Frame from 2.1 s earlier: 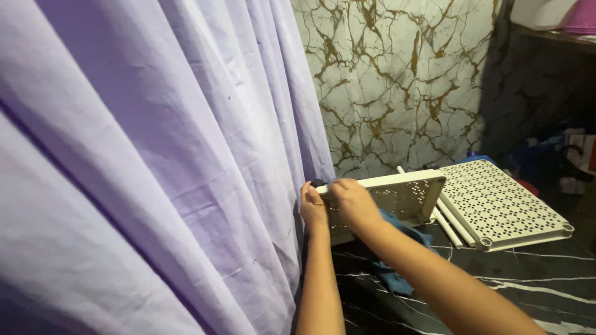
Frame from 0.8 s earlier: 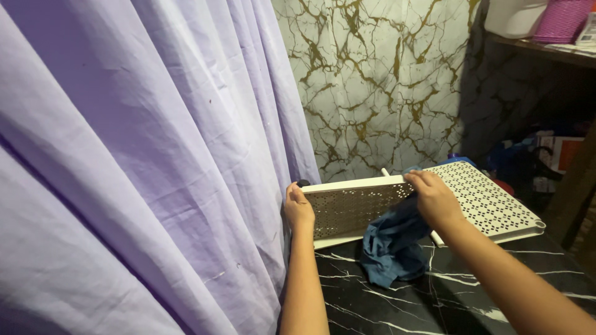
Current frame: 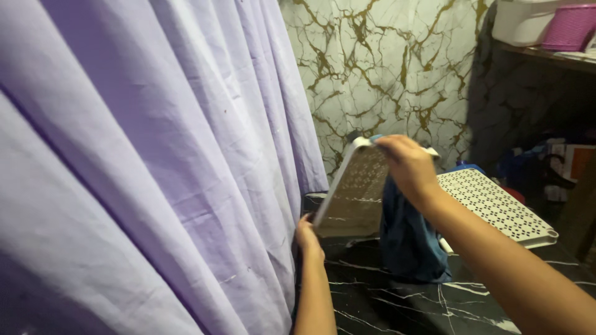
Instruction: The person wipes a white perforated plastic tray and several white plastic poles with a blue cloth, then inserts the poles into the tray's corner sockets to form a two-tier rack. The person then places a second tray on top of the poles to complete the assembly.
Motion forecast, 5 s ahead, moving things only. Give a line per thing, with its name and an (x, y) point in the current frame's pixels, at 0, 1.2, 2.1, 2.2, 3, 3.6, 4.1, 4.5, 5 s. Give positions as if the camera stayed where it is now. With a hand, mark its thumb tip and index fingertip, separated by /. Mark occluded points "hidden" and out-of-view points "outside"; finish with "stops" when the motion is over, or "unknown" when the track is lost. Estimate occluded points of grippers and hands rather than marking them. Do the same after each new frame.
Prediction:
white perforated tray with caster wheels: (363, 191) (357, 203) (355, 202) (355, 202) (357, 202) (355, 202) (351, 205) (356, 202) (356, 209)
blue cloth: (410, 233) (367, 246) (363, 247) (364, 247) (361, 248) (363, 250) (379, 237) (389, 237) (396, 250)
left hand: (309, 223)/(314, 212) (310, 182)/(317, 182) (306, 181)/(318, 180) (308, 181)/(318, 179) (310, 180)/(319, 178) (306, 181)/(314, 178) (309, 178)/(314, 174) (305, 177)/(310, 173) (306, 181)/(310, 176)
right hand: (384, 151)/(379, 141) (326, 180)/(331, 174) (321, 179)/(321, 173) (322, 177)/(322, 170) (330, 178)/(331, 169) (323, 179)/(325, 174) (367, 172)/(369, 165) (402, 158)/(407, 154) (400, 160)/(402, 153)

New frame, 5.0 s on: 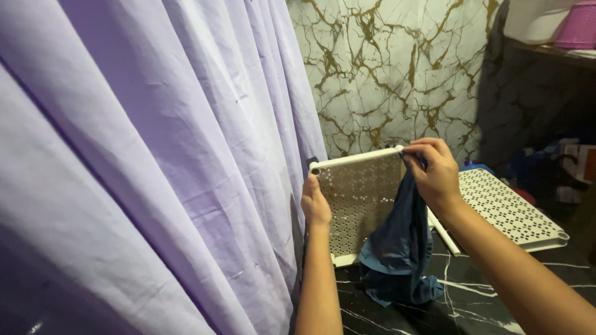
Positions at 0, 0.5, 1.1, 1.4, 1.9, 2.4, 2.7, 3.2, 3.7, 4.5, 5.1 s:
white perforated tray with caster wheels: (361, 205) (360, 203) (361, 202) (362, 200) (366, 200) (368, 204) (364, 207) (368, 205) (375, 211) (378, 196) (363, 197)
blue cloth: (400, 247) (400, 244) (401, 243) (401, 245) (392, 272) (380, 265) (369, 176) (374, 212) (367, 181) (378, 246) (392, 247)
left hand: (312, 176)/(315, 172) (312, 178)/(317, 174) (317, 176)/(321, 177) (316, 177)/(322, 180) (318, 176)/(324, 176) (318, 176)/(325, 175) (318, 177)/(324, 174) (318, 180)/(323, 176) (322, 176)/(329, 171) (329, 176)/(338, 176) (314, 179)/(321, 178)
right hand: (407, 156)/(408, 149) (413, 153)/(414, 150) (413, 147)/(413, 144) (416, 155)/(414, 154) (382, 263)/(387, 242) (389, 267)/(368, 251) (374, 178)/(364, 160) (347, 231)/(338, 222) (364, 189)/(355, 177) (374, 262)/(361, 251) (389, 251)/(382, 234)

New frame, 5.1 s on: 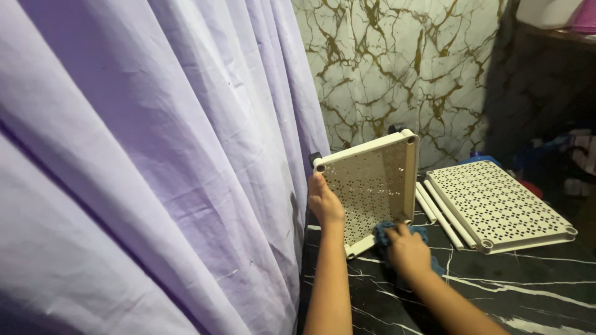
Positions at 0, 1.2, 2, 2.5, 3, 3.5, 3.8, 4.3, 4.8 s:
white perforated tray with caster wheels: (367, 193) (381, 173) (361, 188) (361, 185) (359, 188) (354, 186) (357, 192) (352, 187) (353, 205)
blue cloth: (396, 244) (483, 166) (415, 215) (416, 190) (396, 243) (409, 209) (411, 233) (439, 276) (439, 276)
left hand: (317, 174)/(324, 173) (325, 195)/(321, 200) (359, 191)/(358, 195) (362, 194)/(359, 199) (357, 192)/(354, 198) (354, 192)/(352, 198) (353, 186)/(350, 194) (399, 213)/(386, 201) (400, 234)/(385, 222)
right hand: (393, 248)/(386, 231) (446, 181)/(452, 167) (402, 226)/(403, 212) (380, 214)/(378, 199) (394, 218)/(402, 214) (380, 232)/(376, 213) (395, 274)/(381, 254) (446, 230)/(447, 228) (418, 238)/(415, 240)

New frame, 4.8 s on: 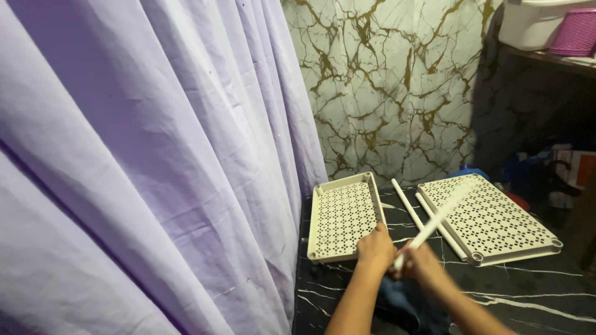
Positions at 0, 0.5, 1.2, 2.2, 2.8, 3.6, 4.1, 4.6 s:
white perforated tray with caster wheels: (346, 217) (358, 224) (361, 221) (363, 219) (361, 226) (355, 231) (357, 229) (361, 221)
blue cloth: (402, 298) (402, 298) (402, 298) (402, 298) (449, 200) (421, 230) (421, 244) (423, 244)
white plastic pole: (436, 221) (433, 212) (419, 203) (413, 205) (418, 201) (413, 207) (413, 205) (410, 201)
left hand: (393, 246)/(378, 234) (391, 272)/(388, 250) (393, 256)/(391, 251) (394, 255)/(390, 251) (417, 220)/(419, 215) (423, 227)/(425, 222) (420, 239)/(417, 226) (407, 230)/(414, 228)
right hand: (411, 249)/(407, 251) (440, 252)/(447, 254) (407, 237)/(410, 231) (420, 282)/(428, 248) (444, 180)/(441, 160) (423, 172)/(418, 176) (405, 205)/(417, 207) (399, 212)/(418, 209)

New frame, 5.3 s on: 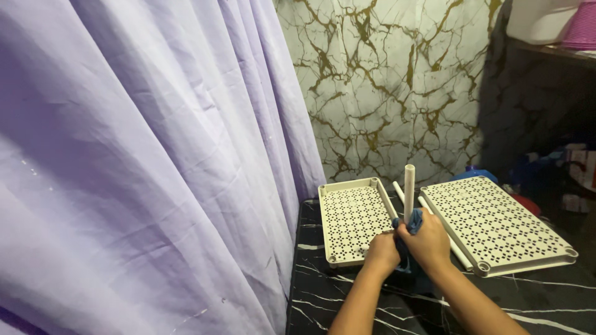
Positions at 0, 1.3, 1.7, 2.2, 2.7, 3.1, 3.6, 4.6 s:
white perforated tray with caster wheels: (358, 221) (354, 227) (357, 225) (356, 228) (359, 232) (368, 223) (372, 221) (375, 226)
blue cloth: (406, 242) (409, 285) (448, 322) (438, 323) stops
white plastic pole: (409, 205) (381, 230) stops
white plastic pole: (400, 194) (400, 194) (400, 194) (400, 194) (383, 230) (405, 136) (315, 235) (315, 236)
left hand: (394, 245)/(400, 238) (403, 255)/(397, 234) (411, 250)/(402, 242) (412, 252)/(401, 246) (340, 241)/(338, 231) (337, 247)/(341, 243) (346, 253)/(349, 244) (354, 247)/(353, 242)
right hand: (400, 224)/(415, 220) (406, 265)/(416, 254) (424, 292)/(435, 265) (423, 239)/(427, 237) (419, 247)/(417, 237) (454, 128)/(459, 121) (346, 184)/(345, 179) (340, 186)/(337, 176)

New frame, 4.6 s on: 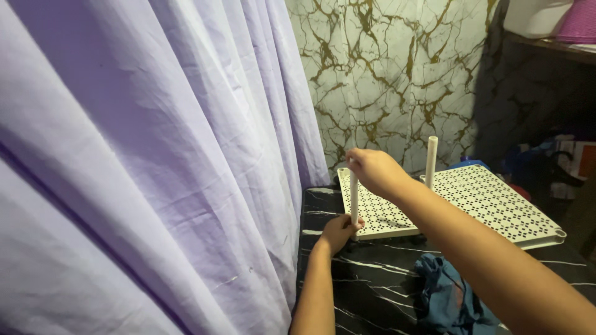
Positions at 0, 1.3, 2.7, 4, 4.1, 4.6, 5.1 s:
blue cloth: (452, 296) (372, 233) (361, 245) (379, 250) (381, 251) (370, 259) (378, 250)
white plastic pole: (354, 195) (352, 195) (349, 201) (358, 205) (357, 205) (345, 218) (346, 227)
left hand: (360, 226)/(358, 222) (361, 237)/(359, 229) (358, 238)/(357, 234) (350, 240)/(356, 237) (346, 227)/(353, 223) (353, 180)/(362, 174) (355, 180)/(358, 178)
right hand: (352, 164)/(348, 155) (344, 183)/(354, 177) (339, 180)/(357, 171) (353, 228)/(361, 218) (354, 231)/(361, 219) (364, 230)/(371, 210) (352, 179)/(351, 165)

